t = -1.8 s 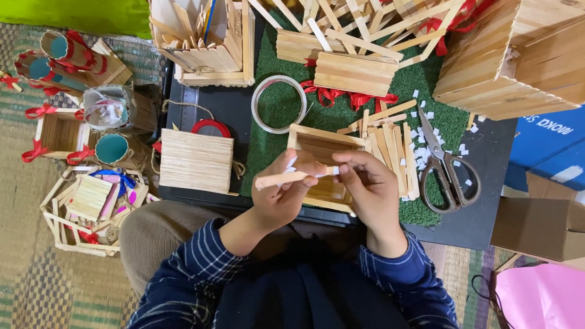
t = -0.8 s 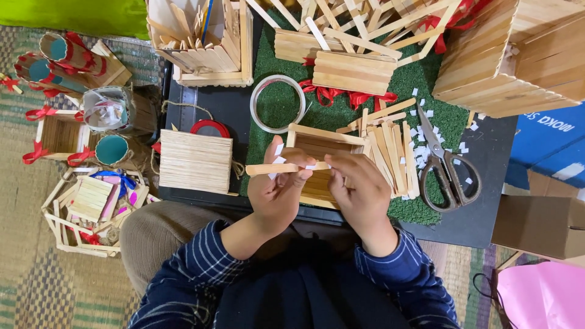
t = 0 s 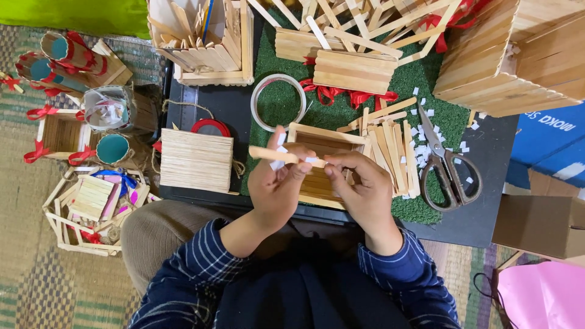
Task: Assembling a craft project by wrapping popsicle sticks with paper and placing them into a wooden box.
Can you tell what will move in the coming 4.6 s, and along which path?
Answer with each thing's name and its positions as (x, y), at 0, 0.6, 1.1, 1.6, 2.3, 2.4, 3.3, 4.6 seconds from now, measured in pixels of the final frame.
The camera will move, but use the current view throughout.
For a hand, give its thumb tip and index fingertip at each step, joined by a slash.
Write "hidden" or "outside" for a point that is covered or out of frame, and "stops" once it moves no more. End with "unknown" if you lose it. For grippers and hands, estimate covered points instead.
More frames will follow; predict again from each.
wooden popsicle stick with tape on its ends: (289, 158) (284, 147) (293, 147) (295, 146) (299, 147) (300, 148) (294, 149) (376, 161)
left hand: (305, 166)/(276, 126) (300, 155)/(269, 114) (306, 156)/(280, 116) (309, 156)/(288, 114) (311, 154)/(292, 113) (313, 155)/(294, 113) (309, 158)/(287, 114) (357, 174)/(329, 105)
right hand: (328, 167)/(325, 160) (329, 163)/(324, 159) (332, 161)/(325, 162) (334, 162)/(328, 166) (333, 160)/(327, 161) (331, 159)/(327, 160) (377, 150)/(367, 151) (377, 170)/(384, 153)

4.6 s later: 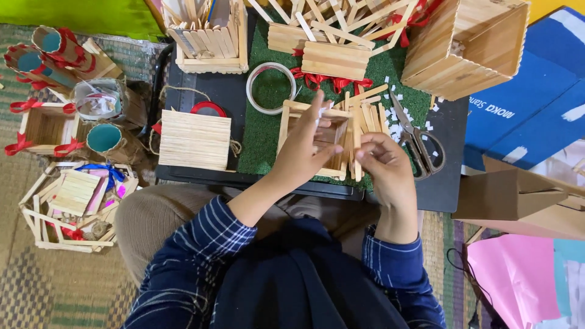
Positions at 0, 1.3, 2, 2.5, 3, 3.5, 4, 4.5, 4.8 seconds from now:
left hand: (344, 147)/(319, 88) (337, 155)/(350, 102) (337, 156)/(354, 104) (337, 150)/(354, 100) (338, 148)/(354, 101) (302, 120)/(289, 71) (303, 119)/(278, 71) (268, 127)/(255, 97) (259, 123)/(256, 95)
right hand: (359, 151)/(362, 138) (356, 150)/(364, 129) (351, 149)/(360, 131) (348, 161)/(381, 110) (364, 156)/(390, 111) (365, 127)/(371, 114) (358, 129)/(367, 115) (376, 159)/(370, 142) (373, 158)/(370, 145)

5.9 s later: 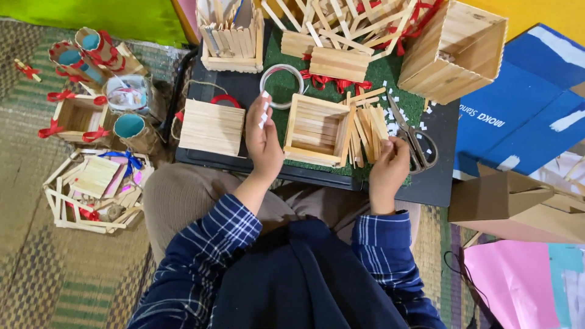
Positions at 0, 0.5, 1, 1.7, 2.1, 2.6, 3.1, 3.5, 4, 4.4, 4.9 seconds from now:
wooden popsicle stick with white tape squares: (381, 126) (367, 93) (297, 125) (312, 146) (311, 147) (291, 125) (313, 112) (307, 103) (306, 118) (314, 133) (316, 146)
plain wooden popsicle stick: (377, 128) (362, 104) (293, 134) (306, 152) (306, 153) (284, 132) (311, 119) (304, 113) (305, 124) (314, 138) (315, 145)
left hand: (268, 117)/(262, 95) (333, 120)/(319, 76) (307, 120)/(300, 79) (323, 147)/(323, 108) (324, 146)/(328, 110) (291, 117)/(247, 62) (320, 110)/(283, 59) (311, 103)/(276, 63) (311, 119)/(270, 81) (317, 135)/(290, 93) (320, 147)/(313, 106)
right hand: (392, 141)/(390, 139) (378, 111)/(380, 105) (318, 137)/(318, 135) (323, 140)/(323, 140) (326, 142)/(325, 146) (341, 135)/(341, 120) (350, 113)/(365, 95) (349, 108)/(352, 97) (342, 123)/(339, 128) (344, 121)/(342, 127) (340, 130)/(350, 118)

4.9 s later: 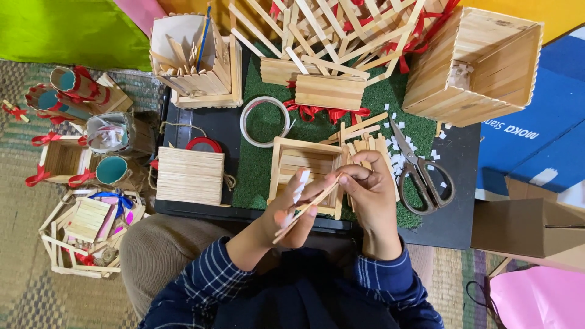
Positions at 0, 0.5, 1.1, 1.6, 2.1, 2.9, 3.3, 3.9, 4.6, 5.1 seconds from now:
wooden popsicle stick with white tape squares: (307, 206) (299, 175) (325, 205) (317, 188) (328, 200) (301, 181) (302, 190) (302, 191) (299, 201) (296, 171)
plain wooden popsicle stick: (302, 216) (298, 187) (316, 221) (308, 205) (317, 224) (287, 202) (290, 212) (281, 216) (280, 227) (281, 190)
left hand: (311, 210)/(296, 169) (305, 175)/(253, 134) (333, 207)/(338, 201) (314, 192)/(305, 162) (325, 201)/(335, 168) (289, 185)/(225, 158) (292, 197)/(236, 181) (298, 192)/(248, 160) (298, 204)/(263, 165) (283, 166)/(241, 131)
right hand: (341, 175)/(354, 158) (342, 172)/(335, 165) (330, 190)/(333, 191) (368, 220)/(372, 219) (339, 219)/(333, 220) (351, 182)/(353, 186) (347, 184)/(347, 190) (336, 197)/(339, 199) (336, 195)/(344, 194) (337, 183)/(335, 182)

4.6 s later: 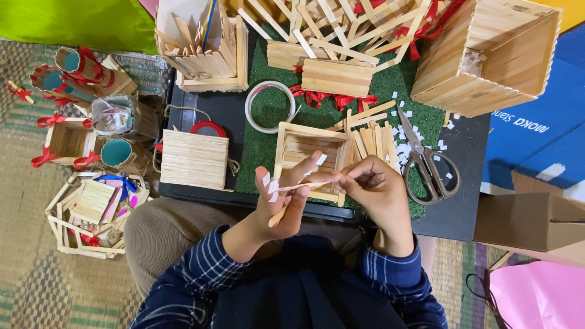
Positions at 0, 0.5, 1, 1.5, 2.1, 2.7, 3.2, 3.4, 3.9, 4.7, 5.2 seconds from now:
wooden popsicle stick with white tape squares: (304, 186) (302, 155) (296, 152) (298, 142) (297, 140) (302, 138) (307, 136) (323, 134) (357, 117) (302, 149) (308, 155)
plain wooden popsicle stick: (285, 210) (287, 174) (285, 173) (286, 163) (300, 164) (302, 162) (304, 163) (301, 163) (270, 101) (266, 115) (266, 115)
left hand: (304, 188)/(269, 147) (289, 149)/(247, 112) (284, 151)/(239, 119) (290, 140)/(232, 111) (312, 145)/(250, 116) (312, 144)/(256, 114) (308, 140)/(266, 106) (293, 137)/(255, 105) (277, 109)/(219, 71) (321, 156)/(287, 110) (322, 158)/(300, 121)
right hand: (342, 181)/(350, 181) (344, 168)/(342, 168) (335, 159)/(330, 151) (343, 153)/(335, 146) (335, 158)/(332, 152) (335, 156)/(335, 150) (340, 156)/(340, 149) (360, 155)/(363, 147) (382, 148)/(387, 140) (335, 161)/(332, 158) (330, 162)/(327, 159)

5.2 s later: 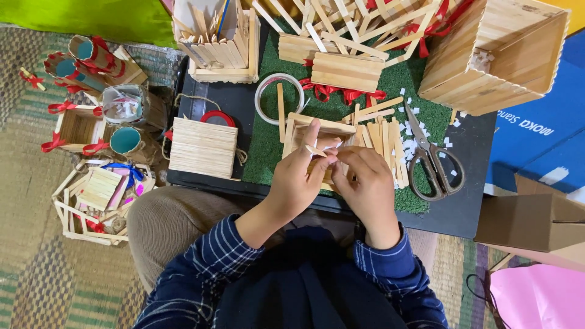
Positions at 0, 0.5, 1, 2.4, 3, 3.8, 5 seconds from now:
wooden popsicle stick with white tape squares: (318, 153) (319, 153) (309, 142) (299, 133) (317, 140) (318, 140) (317, 146)
left hand: (332, 156)/(313, 119) (330, 156)/(311, 117) (325, 149)/(296, 105) (318, 143)/(277, 99) (329, 147)/(307, 105) (329, 147)/(308, 107) (330, 153)/(310, 113)

